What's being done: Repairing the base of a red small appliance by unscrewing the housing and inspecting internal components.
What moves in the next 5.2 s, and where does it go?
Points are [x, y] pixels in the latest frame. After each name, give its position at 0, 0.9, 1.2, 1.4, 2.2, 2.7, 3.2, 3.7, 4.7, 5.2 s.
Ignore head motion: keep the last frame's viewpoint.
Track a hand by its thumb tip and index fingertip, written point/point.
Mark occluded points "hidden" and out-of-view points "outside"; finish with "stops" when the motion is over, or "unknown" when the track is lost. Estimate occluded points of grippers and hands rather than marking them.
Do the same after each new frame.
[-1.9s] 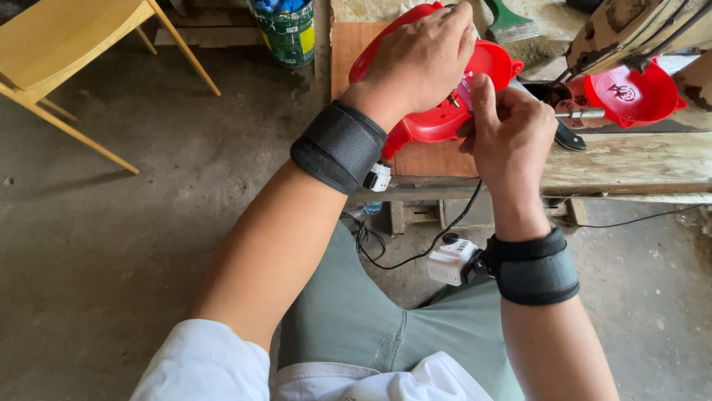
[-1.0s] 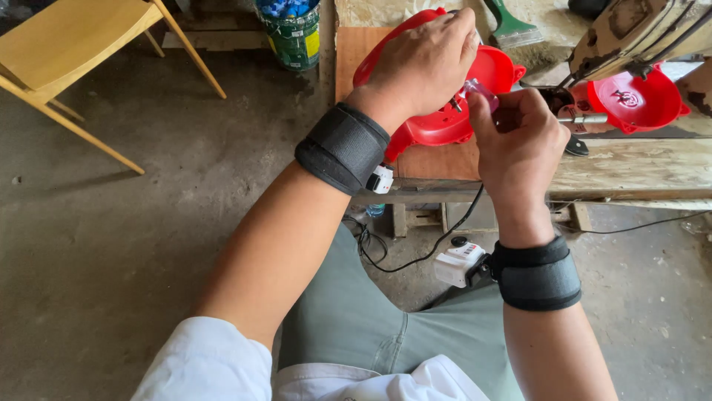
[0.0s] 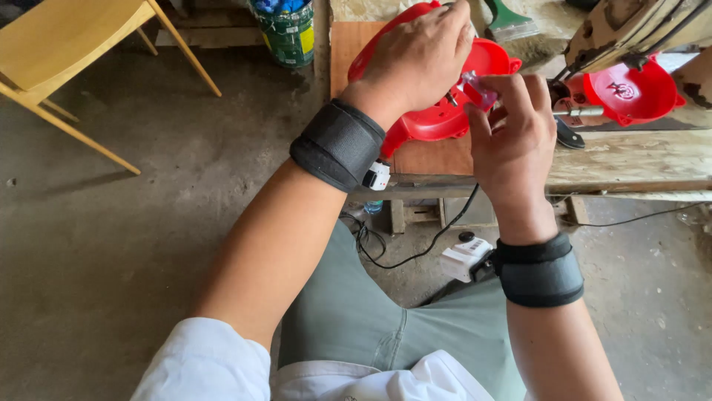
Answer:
screwdriver with translucent pink handle: [477, 92] [480, 86] [492, 95] [492, 103] [479, 90] [484, 97] [477, 94] stops
left hand: [470, 23]/[458, 26] [478, 25]/[460, 32] [479, 23]/[464, 28] [480, 27]/[465, 35] [478, 35]/[459, 46] [475, 35]/[459, 44] [475, 35]/[455, 46] [475, 32]/[462, 36] stops
right hand: [471, 110]/[490, 93] [471, 91]/[489, 99] [482, 109]/[501, 92] [487, 114]/[512, 100] [473, 97]/[494, 97] [479, 109]/[497, 88] [470, 101]/[492, 93] [474, 86]/[486, 106] [468, 93]/[489, 80] [477, 100]/[495, 95]

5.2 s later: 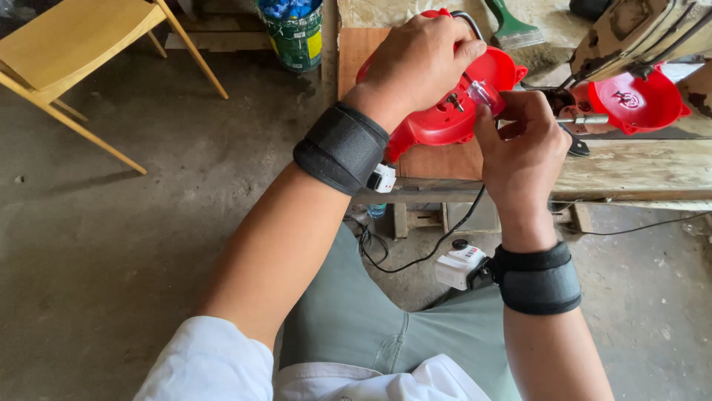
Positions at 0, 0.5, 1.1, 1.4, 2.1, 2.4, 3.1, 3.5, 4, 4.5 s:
screwdriver with translucent pink handle: [484, 97] [476, 92] [484, 100] [480, 96] [483, 101] [475, 97] [483, 101] [470, 97] [484, 106] [479, 97]
right hand: [481, 107]/[499, 102] [474, 101]/[486, 114] [478, 105]/[498, 103] [479, 101]/[490, 110] [477, 105]/[497, 103] [470, 103]/[484, 110] [473, 105]/[496, 96] [475, 100]/[480, 121] [478, 113]/[498, 100] [477, 97]/[490, 109]

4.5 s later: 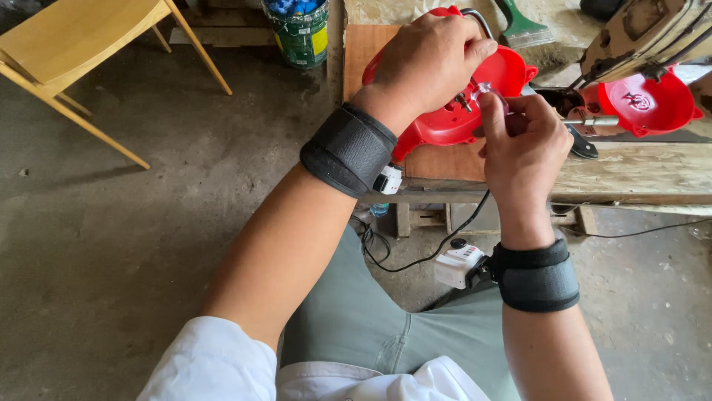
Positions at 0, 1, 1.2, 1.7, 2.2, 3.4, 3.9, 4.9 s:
screwdriver with translucent pink handle: [488, 95] [490, 101] [489, 95] [500, 100] [493, 96] [488, 97] [496, 109] [502, 110]
right hand: [487, 95]/[499, 107] [486, 101]/[503, 108] [481, 97]/[498, 105] [493, 104]/[512, 99] [484, 101]/[497, 97] [481, 94]/[495, 104] [489, 118]/[509, 105] [494, 116]/[515, 106]

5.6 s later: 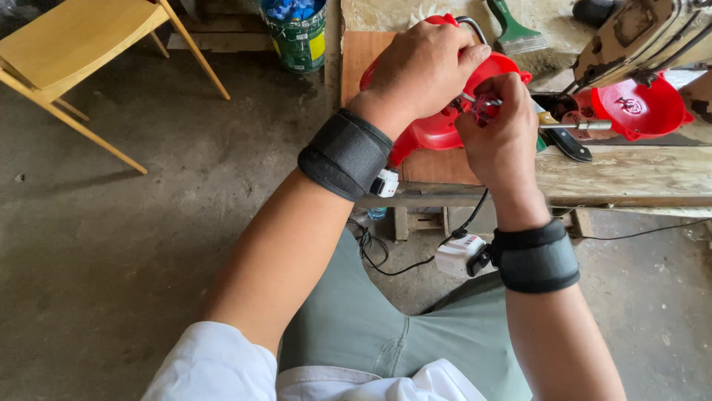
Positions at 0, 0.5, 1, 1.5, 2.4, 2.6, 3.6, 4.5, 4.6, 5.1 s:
red appliance housing with cord: [447, 105] [449, 116] [452, 113] [458, 112] [476, 92] [482, 96] [482, 100] [477, 105] stops
screwdriver with translucent pink handle: [484, 107] [480, 92] [480, 92] [487, 98] [702, 143] [645, 163] [514, 113] [509, 116] [513, 117] [499, 111]
left hand: [488, 46]/[473, 51] [492, 49]/[478, 58] [496, 50]/[476, 66] [500, 50]/[481, 58] [501, 51]/[479, 60] [507, 48]/[495, 51] [505, 44]/[497, 49] [514, 51]/[501, 52] [512, 50]/[502, 50] [508, 50]/[497, 53]
right hand: [470, 111]/[486, 92] [464, 84]/[477, 85] [460, 87]/[479, 77] [463, 89]/[484, 77] [681, 132]/[694, 136] [627, 160]/[645, 152] [529, 101]/[507, 123] [532, 99]/[499, 128] [536, 99]/[504, 130] [501, 105]/[495, 132]

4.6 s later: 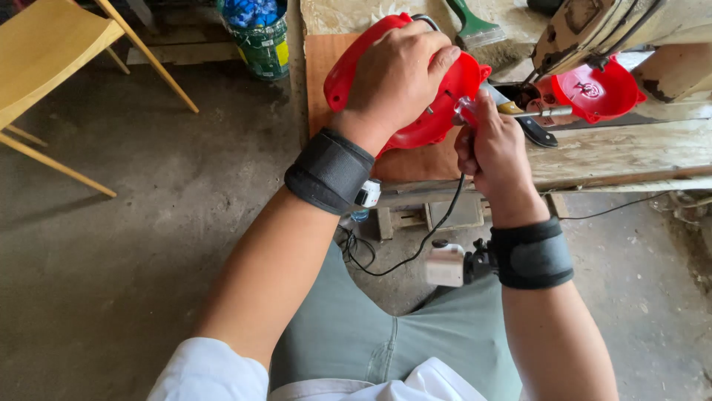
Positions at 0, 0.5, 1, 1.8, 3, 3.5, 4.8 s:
screwdriver with translucent pink handle: [467, 111] [454, 106] [466, 111] [470, 120] [458, 111] [468, 121] [457, 113]
right hand: [487, 92]/[460, 124] [454, 101]/[453, 127] [451, 102]/[456, 114] [462, 123]/[483, 118] [457, 105]/[462, 127] [462, 127]/[477, 117] [474, 101]/[455, 128]

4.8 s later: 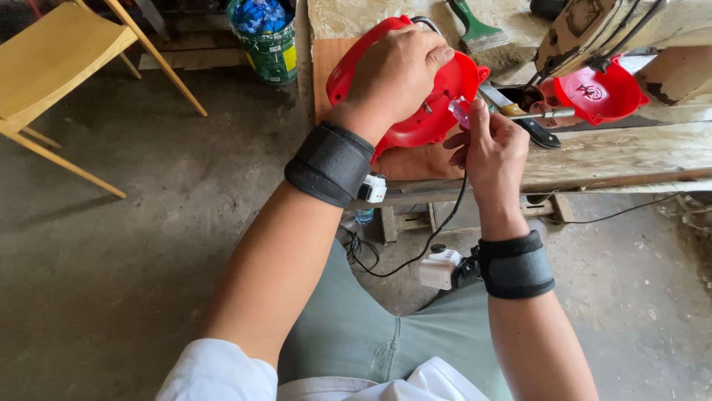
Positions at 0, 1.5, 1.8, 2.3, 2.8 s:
right hand: [478, 100]/[460, 126] [464, 105]/[465, 123] [466, 120]/[482, 105] [462, 109]/[473, 118] [468, 119]/[485, 105]

